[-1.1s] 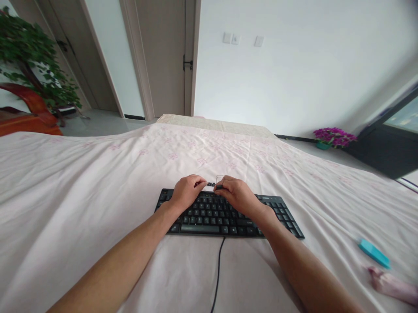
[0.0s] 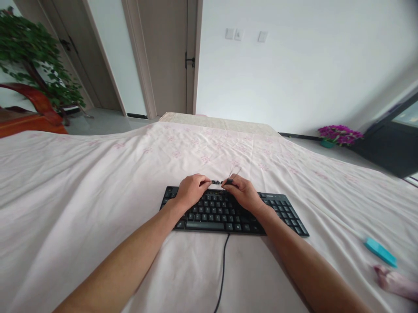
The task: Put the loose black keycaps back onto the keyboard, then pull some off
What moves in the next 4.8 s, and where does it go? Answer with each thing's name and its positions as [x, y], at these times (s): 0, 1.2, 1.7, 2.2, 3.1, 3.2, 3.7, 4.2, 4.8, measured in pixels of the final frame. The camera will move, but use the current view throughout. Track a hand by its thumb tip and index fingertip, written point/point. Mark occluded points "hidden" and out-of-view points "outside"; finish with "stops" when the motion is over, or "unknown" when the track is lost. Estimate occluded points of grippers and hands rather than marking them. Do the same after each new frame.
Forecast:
wire keycap puller with black handle: [229, 181] [233, 178] [235, 176] [233, 181] [236, 183] [241, 174] [231, 181] [237, 177] [238, 178]
black keycap: hidden hidden hidden hidden [220, 188] [220, 182] [219, 180] [228, 178] [230, 183]
left hand: [211, 182]/[211, 183] [227, 189]/[223, 192] [219, 195]/[223, 186] [221, 194]/[223, 189] [218, 189]/[220, 187] [218, 185]/[220, 182] [221, 184]/[217, 177] [217, 182]/[217, 171] [184, 169]/[183, 166]
right hand: [224, 185]/[221, 187] [229, 182]/[225, 186] [231, 179]/[226, 183] [229, 183]/[224, 185] [232, 182]/[227, 182] [237, 176]/[232, 177] [223, 182]/[221, 181] [231, 179]/[231, 180] [233, 182]/[232, 182]

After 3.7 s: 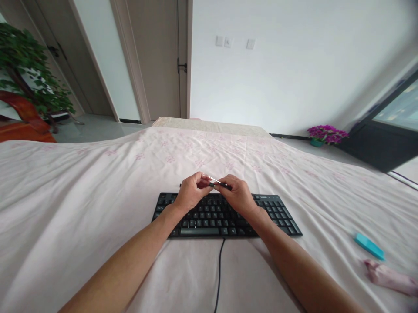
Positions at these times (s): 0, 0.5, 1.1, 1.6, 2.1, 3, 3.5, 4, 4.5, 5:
wire keycap puller with black handle: [224, 184] [230, 180] [232, 181] [232, 179] [240, 178] [232, 186] [230, 188] [234, 188] [236, 189] [238, 189]
black keycap: [212, 184] [221, 182] [223, 186] stops
left hand: [214, 188]/[211, 181] [210, 186]/[210, 175] [178, 175]/[177, 171] [175, 176]/[174, 173] [192, 179]/[193, 176] [213, 198]/[217, 196] [213, 198]/[217, 196] [222, 198]/[224, 194] [232, 196]/[227, 196] [228, 196]/[228, 192]
right hand: [216, 186]/[215, 186] [224, 182]/[224, 184] [227, 185]/[227, 185] [227, 182]/[227, 183] [233, 179]/[230, 180] [228, 188]/[225, 193] [226, 191]/[223, 196] [230, 189]/[226, 194] [234, 188]/[229, 193] [234, 189]/[228, 192]

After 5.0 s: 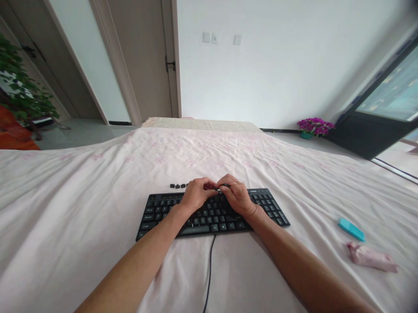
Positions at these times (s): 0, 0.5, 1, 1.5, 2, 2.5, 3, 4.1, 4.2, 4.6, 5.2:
wire keycap puller with black handle: [225, 185] [226, 184] [227, 176] [229, 179] [225, 177] [224, 178] [224, 178] [234, 178] [233, 180] [227, 183] [230, 186]
left hand: [218, 192]/[218, 189] [215, 190]/[216, 185] [215, 185]/[209, 174] [217, 186]/[212, 172] [191, 190]/[195, 187] [193, 191]/[196, 189] [193, 190]/[196, 190] [193, 190]/[196, 190] [194, 191]/[196, 190] [193, 191]/[196, 191] [226, 195]/[221, 193]
right hand: [221, 186]/[216, 188] [223, 183]/[218, 185] [223, 176]/[217, 177] [218, 181]/[220, 185] [220, 182]/[221, 182] [219, 182]/[220, 182] [218, 184]/[220, 182] [229, 179]/[228, 183] [227, 181]/[226, 185] [222, 186]/[221, 189] [225, 186]/[224, 191]

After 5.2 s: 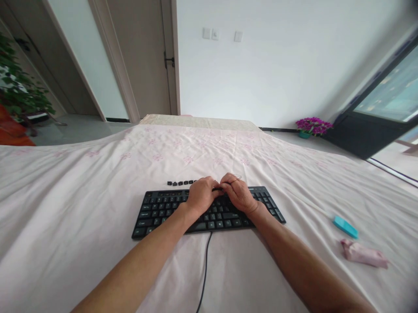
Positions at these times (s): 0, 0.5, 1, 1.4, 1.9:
wire keycap puller with black handle: [227, 183] [230, 184] [231, 178] [229, 181] [234, 176]
black keycap: hidden [218, 188] [215, 183] [216, 183] [225, 180]
left hand: [224, 192]/[219, 191] [219, 192]/[221, 182] [216, 187]/[217, 177] [218, 186]/[215, 168] [191, 179]/[190, 161]
right hand: [223, 183]/[222, 188] [226, 184]/[223, 187] [228, 176]/[223, 178] [219, 184]/[217, 184] [229, 179]/[227, 179]

